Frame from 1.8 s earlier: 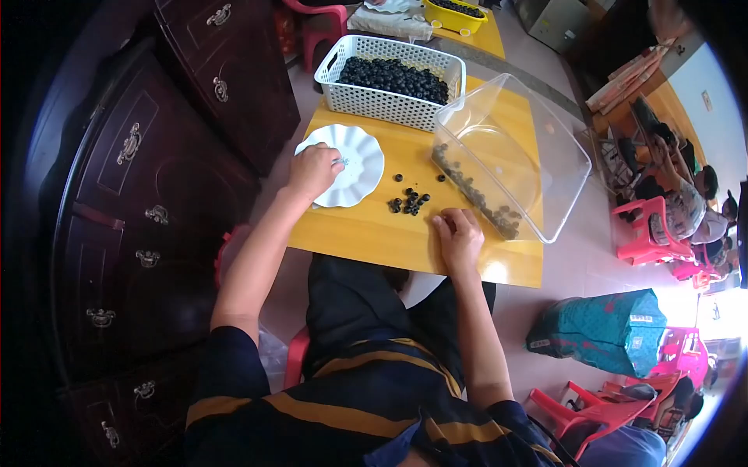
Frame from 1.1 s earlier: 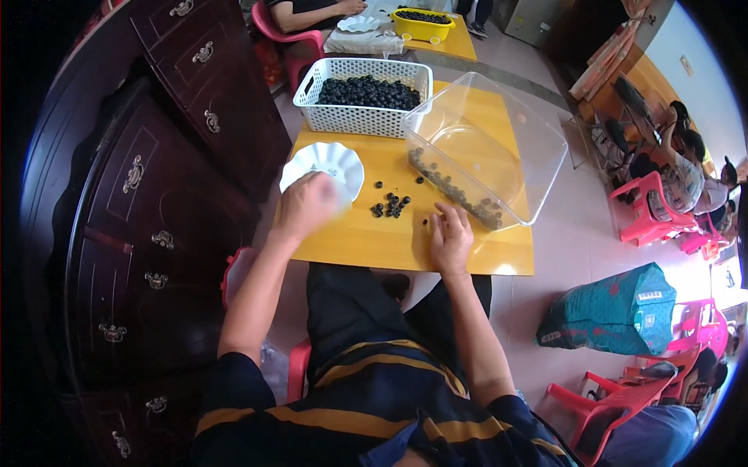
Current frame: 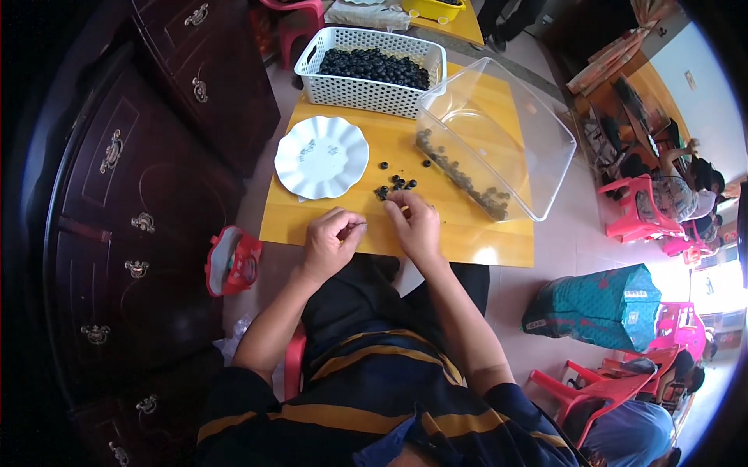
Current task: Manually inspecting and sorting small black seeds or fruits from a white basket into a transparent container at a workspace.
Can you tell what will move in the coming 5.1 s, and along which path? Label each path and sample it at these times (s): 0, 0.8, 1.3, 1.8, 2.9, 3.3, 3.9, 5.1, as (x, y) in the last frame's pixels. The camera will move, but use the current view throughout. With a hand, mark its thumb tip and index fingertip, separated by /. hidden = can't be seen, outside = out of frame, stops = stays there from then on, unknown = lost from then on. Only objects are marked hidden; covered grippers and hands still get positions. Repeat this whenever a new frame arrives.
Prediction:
small black round piece: hidden (389, 203) (414, 218) (412, 225) (412, 242) (426, 258) (442, 245) (441, 250)
left hand: (362, 225)/(359, 223) (353, 230)/(350, 230) (389, 226)/(388, 222) (405, 229)/(405, 223) (406, 243)/(409, 237) (413, 236)/(415, 221) (426, 209)/(428, 204) (435, 252)/(439, 245)
right hand: (388, 204)/(390, 203) (382, 210)/(388, 204) (425, 220)/(414, 211) (417, 232)/(416, 216) (417, 243)/(412, 234) (434, 258)/(427, 249) (450, 250)/(442, 239) (447, 252)/(442, 245)

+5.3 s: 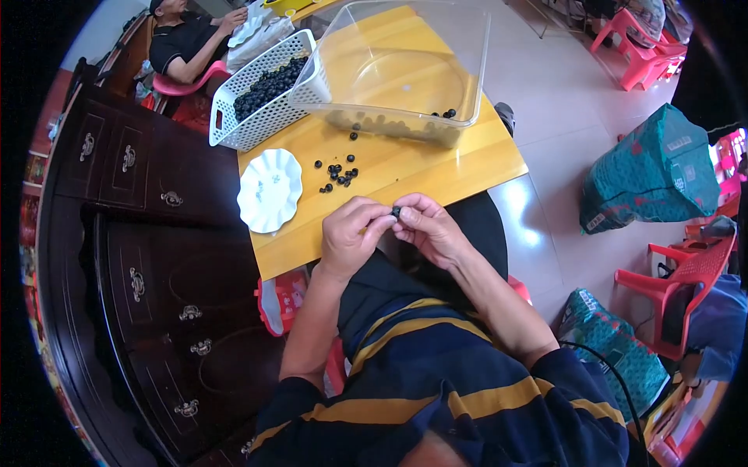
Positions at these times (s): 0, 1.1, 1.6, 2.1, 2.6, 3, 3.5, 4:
small black round piece: (396, 211) (348, 259) (324, 226) hidden hidden hidden hidden hidden
small black round piece: hidden hidden hidden (354, 173) (375, 172) (379, 177) (380, 184) (370, 210)
left hand: (388, 218)/(384, 211) (355, 267)/(348, 251) (327, 235)/(324, 222) (226, 112)/(220, 102) (262, 204)/(261, 200) (262, 200)/(264, 199) (290, 200)/(288, 194) (352, 221)/(349, 215)
right hand: (405, 210)/(399, 205) (355, 259)/(353, 235) (347, 226)/(349, 213) (362, 176)/(357, 166) (374, 178)/(376, 170) (381, 179)/(376, 175) (384, 179)/(377, 180) (376, 202)/(364, 206)

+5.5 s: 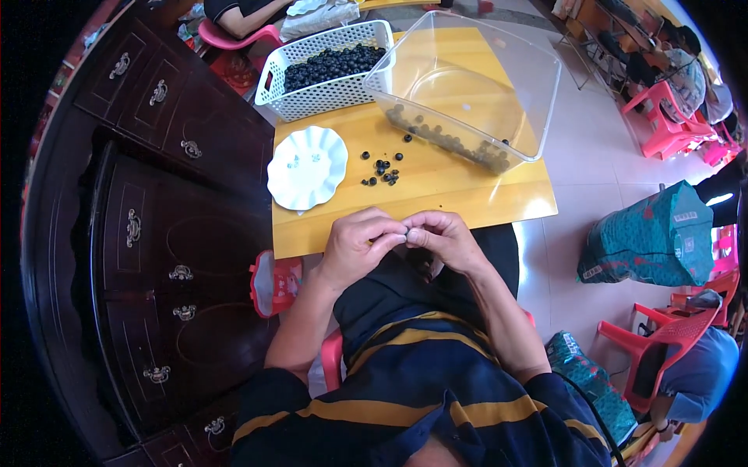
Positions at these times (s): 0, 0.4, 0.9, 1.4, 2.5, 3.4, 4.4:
small black round piece: (407, 232) (403, 245) (412, 230) (412, 218) (406, 239) (406, 230) (400, 249)
left hand: (399, 237)/(401, 232) (401, 245)/(396, 237) (362, 186)/(361, 175) (363, 201)/(363, 197) (400, 243)/(401, 229) (399, 239)/(397, 233) (402, 261)/(405, 243)
right hand: (408, 235)/(401, 229) (405, 246)/(396, 240) (420, 229)/(410, 226) (417, 218)/(409, 216) (413, 235)/(405, 239) (412, 227)/(401, 228) (406, 243)/(403, 256)

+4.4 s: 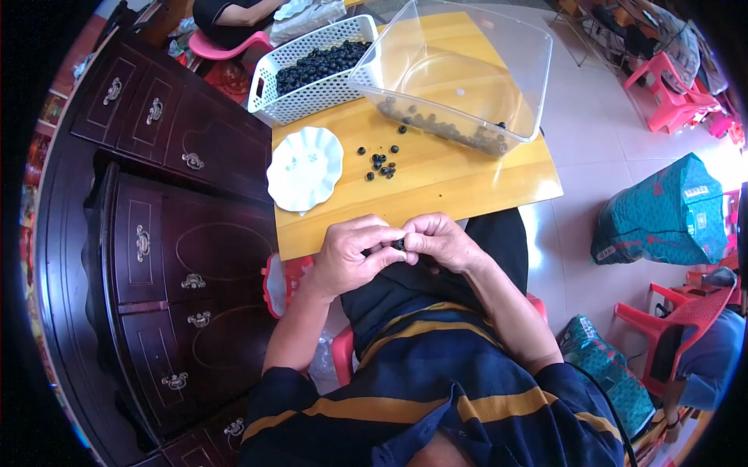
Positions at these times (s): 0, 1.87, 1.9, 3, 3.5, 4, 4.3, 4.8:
small black round piece: hidden (390, 175) (391, 174) (376, 212) (382, 209) (408, 203) (409, 208) (410, 210)
left hand: (402, 256)/(403, 237) (317, 161)/(312, 162) (318, 161)/(312, 163) (371, 218)/(364, 214) (372, 216)/(368, 212) (393, 211)/(388, 208) (399, 212)/(395, 208) (403, 214)/(400, 209)
right hand: (404, 237)/(404, 250) (401, 178)/(397, 169) (400, 178)/(396, 168) (385, 200)/(381, 185) (387, 214)/(385, 207) (417, 202)/(405, 196) (421, 206)/(407, 200) (423, 201)/(407, 201)

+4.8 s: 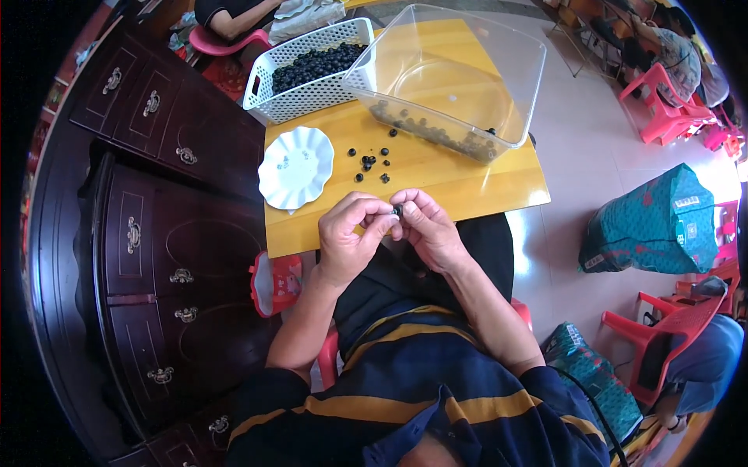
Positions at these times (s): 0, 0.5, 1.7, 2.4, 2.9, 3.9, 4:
small black round piece: (397, 210) (396, 226) (413, 210) (396, 215) (394, 219) (392, 242) (391, 242)
left hand: (390, 214)/(387, 209) (397, 230)/(391, 222) (386, 193)/(381, 189) (383, 219)/(386, 209) (383, 224)/(387, 214) (390, 255)/(394, 236) (390, 258)/(396, 239)
right hand: (411, 202)/(394, 202) (403, 218)/(393, 217) (421, 211)/(412, 206) (407, 213)/(401, 208) (404, 217)/(400, 210) (398, 236)/(396, 221) (397, 239)/(396, 221)

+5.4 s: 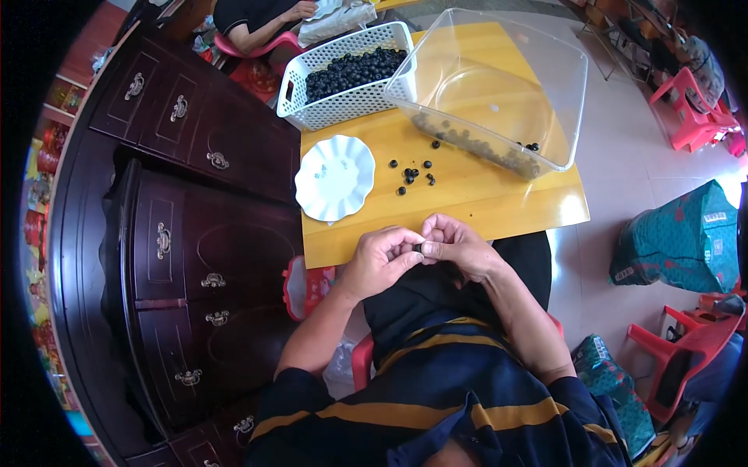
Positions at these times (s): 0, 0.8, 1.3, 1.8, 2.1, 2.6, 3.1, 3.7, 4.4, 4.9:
small black round piece: (401, 190) (416, 196) (426, 200) (440, 209) (436, 218) (432, 230) (433, 239) (458, 226) (452, 215) (451, 223)
left hand: (419, 256)/(421, 245) (319, 140)/(321, 135) (350, 170)/(345, 168) (354, 186)/(350, 187) (383, 232)/(382, 228) (419, 231)/(417, 225) (429, 246)/(423, 236) (432, 185)/(425, 182) (440, 216)/(438, 212) (442, 228)/(441, 220)
right hand: (423, 246)/(424, 236) (402, 201)/(405, 198) (424, 208)/(425, 199) (440, 214)/(435, 201) (439, 221)/(432, 211) (440, 229)/(433, 220) (440, 236)/(434, 229) (466, 228)/(454, 217) (460, 216)/(451, 206) (458, 222)/(449, 213)

